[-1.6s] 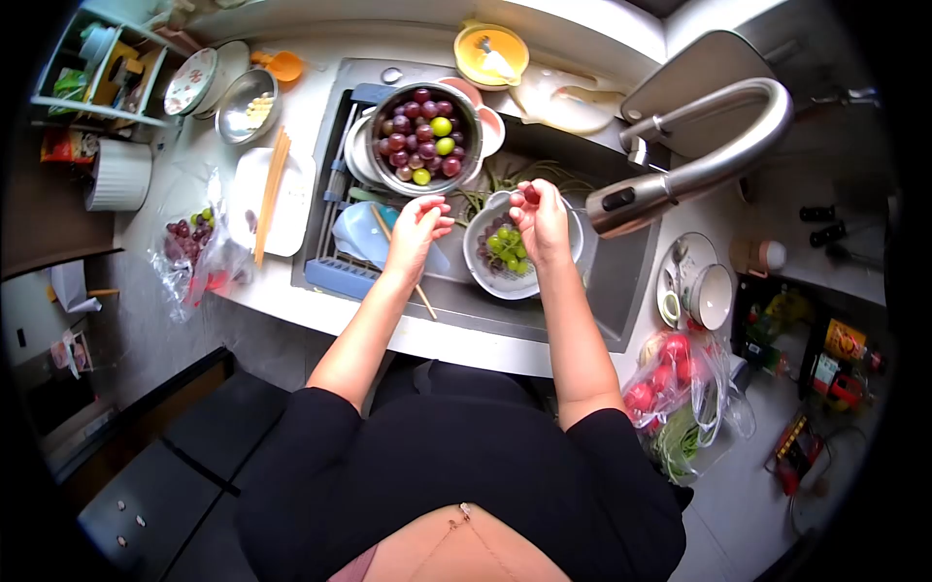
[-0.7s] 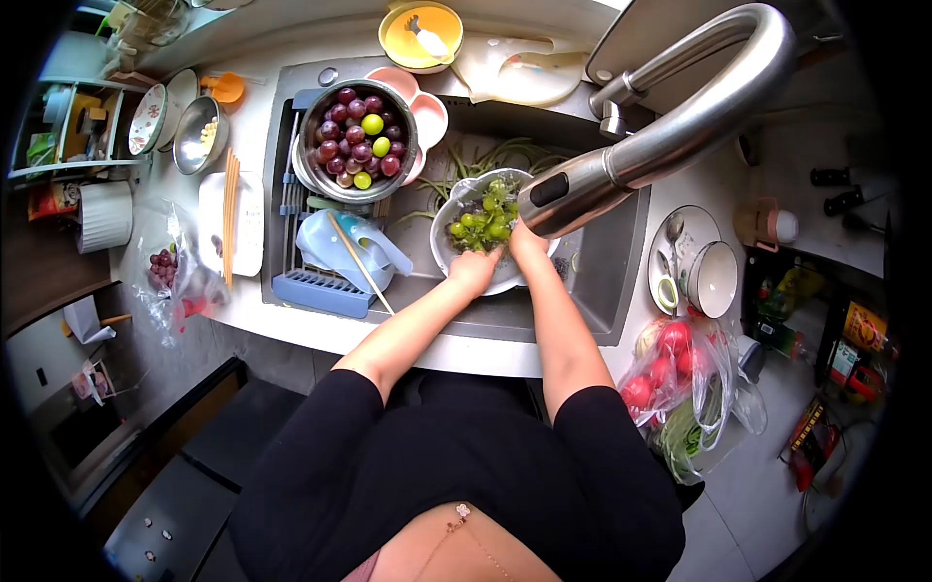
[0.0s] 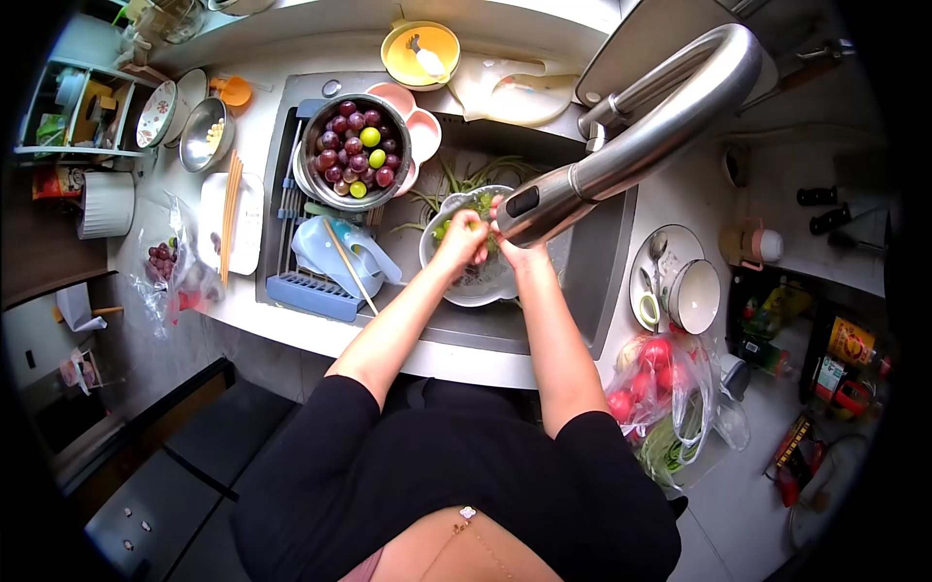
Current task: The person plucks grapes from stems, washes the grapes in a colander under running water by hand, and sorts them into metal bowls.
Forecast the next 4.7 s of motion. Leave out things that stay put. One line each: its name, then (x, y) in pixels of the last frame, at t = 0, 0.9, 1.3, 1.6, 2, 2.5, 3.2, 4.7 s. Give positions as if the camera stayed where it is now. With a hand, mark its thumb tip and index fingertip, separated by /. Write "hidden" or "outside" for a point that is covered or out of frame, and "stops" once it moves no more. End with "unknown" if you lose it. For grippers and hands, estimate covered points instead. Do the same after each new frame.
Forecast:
bunch of green grapes on stem: (463, 223) (463, 223) (463, 223) (463, 223) (463, 223) (457, 237) (525, 255) (454, 226)
handful of loose grapes: (481, 240) (508, 211) (501, 213) (389, 151) (355, 151) hidden hidden hidden
left hand: (488, 225)/(484, 219) (508, 196)/(515, 173) (500, 190)/(508, 171) (386, 148)/(394, 129) (322, 141)/(334, 113) (429, 248)/(435, 235) (492, 254)/(457, 216) (465, 187)/(481, 207)
right hand: (527, 195)/(507, 189) (525, 178)/(524, 158) (516, 182)/(510, 161) (404, 121)/(391, 107) (429, 116)/(405, 105) (473, 237)/(469, 207) (541, 262)/(549, 246) (484, 210)/(480, 197)

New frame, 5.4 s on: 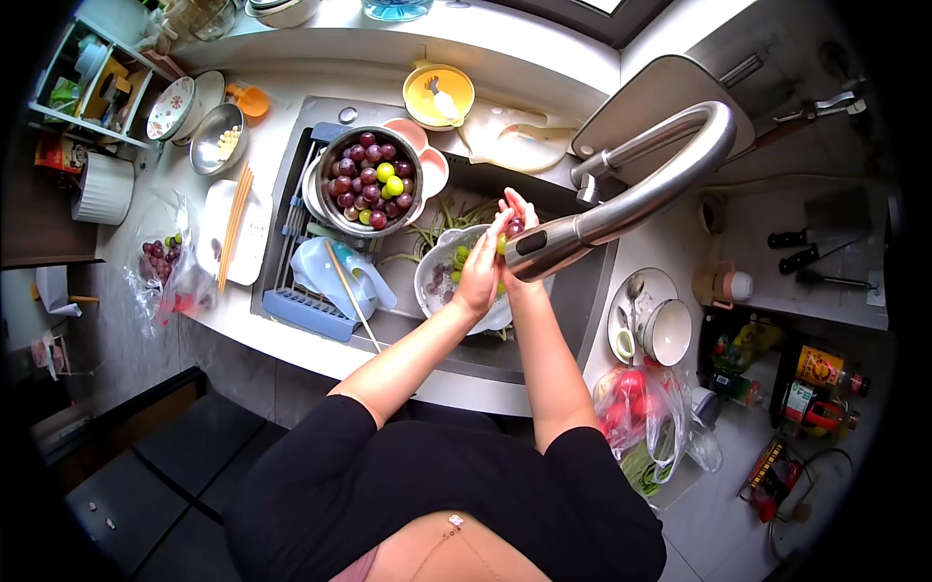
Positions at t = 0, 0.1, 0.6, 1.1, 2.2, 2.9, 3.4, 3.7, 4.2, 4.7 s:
handful of loose grapes: (507, 236) (497, 229) (493, 233) (507, 257) (377, 175) hidden hidden hidden hidden hidden
handful of loose grapes: hidden hidden hidden hidden (445, 279) (464, 269) (481, 261) (493, 254) (483, 246) (497, 272)
left hand: (489, 227)/(507, 209) (487, 213)/(501, 195) (483, 209)/(498, 193) (492, 219)/(509, 225) (402, 167)/(395, 141) (337, 160)/(344, 144) (438, 244)/(448, 230) (494, 235)/(495, 221) (479, 217)/(494, 225) (526, 245)/(529, 242)
right hand: (534, 209)/(513, 191) (504, 222)/(495, 199) (500, 237)/(493, 215) (582, 261)/(564, 232) (457, 301)/(464, 287) (443, 283)/(443, 278) (498, 246)/(489, 242) (502, 241)/(496, 233) (510, 255)/(508, 240) (480, 265)/(491, 243)

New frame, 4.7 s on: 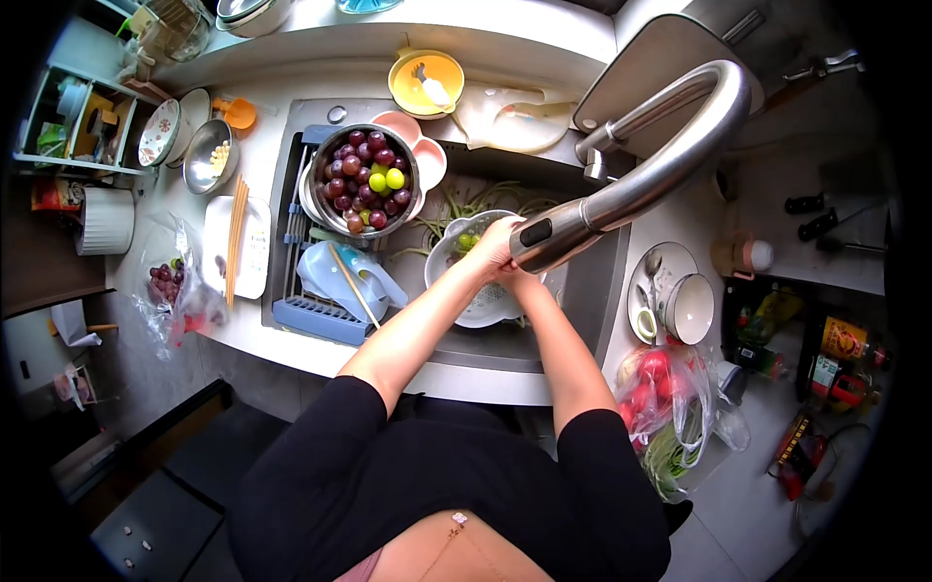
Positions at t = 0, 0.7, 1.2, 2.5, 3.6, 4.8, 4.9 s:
handful of loose grapes: (508, 259) hidden hidden (497, 247) (487, 257) (499, 223) (497, 225)
left hand: (535, 230)/(537, 226) (456, 271)/(454, 245) (465, 267)/(454, 242) (486, 252)/(493, 229) (476, 230)/(492, 236) (463, 191)/(481, 192) (464, 194)/(482, 196)
right hand: (490, 253)/(500, 229) (481, 279)/(486, 271) (489, 265)/(496, 243) (511, 232)/(503, 227) (505, 238)/(497, 234) (545, 206)/(528, 192) (542, 210)/(526, 193)

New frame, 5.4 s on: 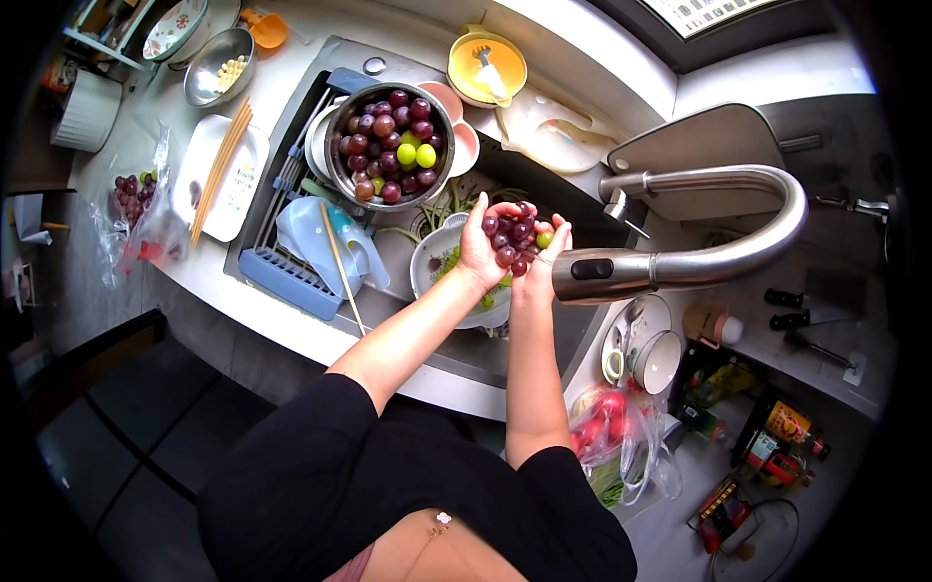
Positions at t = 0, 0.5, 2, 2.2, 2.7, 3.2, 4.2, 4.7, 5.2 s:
metal bowl of grapes: (389, 147) (389, 147) (389, 147) (389, 147) (389, 147) (389, 147) (389, 147) (389, 144) (409, 170)
handful of loose grapes: (517, 239) (527, 252) (405, 106) (407, 110) (407, 115) (406, 114) (401, 113) hidden hidden
single purple grape: hidden hidden hidden hidden hidden (516, 190) (523, 243) (452, 170) hidden
left hand: (485, 193)/(514, 207) (528, 216)/(541, 241) (422, 115)/(405, 92) (425, 116)/(417, 91) (419, 118)/(417, 96) (421, 118)/(417, 96) (414, 109)/(411, 93) (399, 102)/(402, 93) (437, 113)/(440, 107)
right hand: (563, 227)/(552, 218) (571, 235)/(554, 220) (430, 103)/(442, 75) (428, 115)/(438, 86) (505, 210)/(514, 208) (511, 191)/(517, 183) (540, 233)/(525, 232) (428, 159)/(437, 158) (458, 189)/(450, 194)

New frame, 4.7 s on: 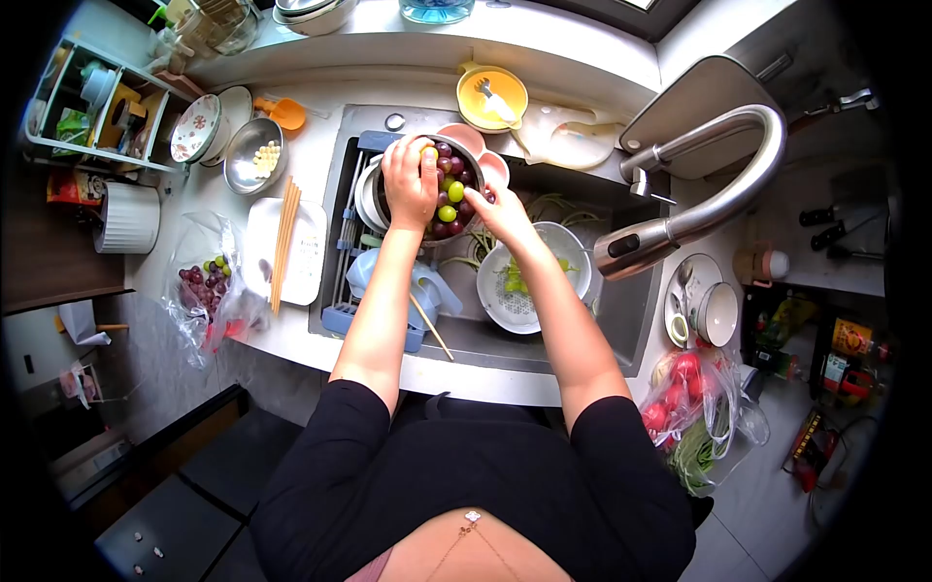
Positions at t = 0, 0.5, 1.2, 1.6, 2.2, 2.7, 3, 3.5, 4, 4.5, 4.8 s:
metal bowl of grapes: (430, 188) (454, 205) (576, 274) (562, 260) (535, 259) (518, 252) (521, 254) (542, 248) (543, 252) (536, 268) (539, 275)
single purple grape: (489, 195) hidden hidden hidden hidden (684, 263) hidden hidden hidden hidden hidden
left hand: (429, 153)/(429, 144) (464, 154)/(464, 148) (622, 286)/(625, 264) (579, 255)/(588, 236) (515, 292)/(517, 249) (493, 292)/(491, 253) (497, 292)/(496, 254) (515, 285)/(520, 246) (517, 286)/(524, 249) (513, 297)/(517, 257) (517, 297)/(523, 257)
right hand: (467, 192)/(473, 188) (499, 210)/(493, 216) (613, 292)/(606, 302) (600, 274)/(593, 282) (579, 268)/(572, 272) (647, 250)/(686, 226) (599, 235)/(658, 228) (601, 253)/(636, 239) (620, 228)/(656, 218) (560, 261)/(560, 253) (535, 258)/(538, 243)

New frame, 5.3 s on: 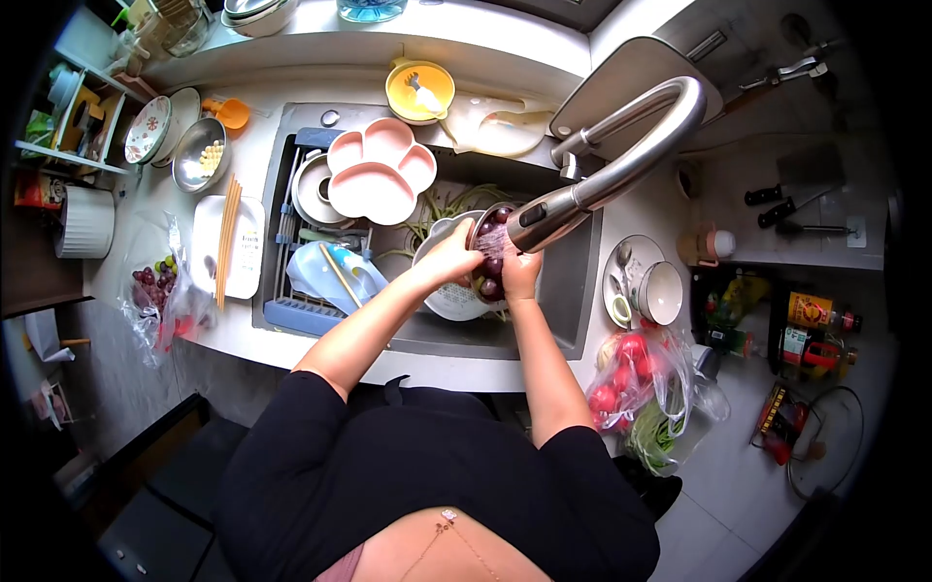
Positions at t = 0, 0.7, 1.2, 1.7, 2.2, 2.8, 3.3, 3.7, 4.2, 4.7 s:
metal bowl of grapes: (499, 252) (470, 226) (482, 253) (486, 245) (487, 243) (477, 245) (448, 250) (489, 237) (465, 279) (459, 266)
left hand: (480, 258)/(482, 231) (442, 249)/(452, 208) (453, 274)/(465, 233) (455, 269)/(466, 230) (456, 267)/(467, 231) (443, 269)/(453, 235) (414, 274)/(423, 237) (457, 262)/(465, 228) (430, 299)/(436, 258) (437, 273)/(442, 238)
right hand: (506, 236)/(516, 223) (483, 204)/(487, 190) (498, 244)/(497, 230) (467, 252)/(475, 229) (488, 250)/(483, 232) (615, 199)/(608, 190) (608, 187)/(600, 174) (611, 187)/(601, 173) (615, 180)/(604, 171) (448, 256)/(460, 224)

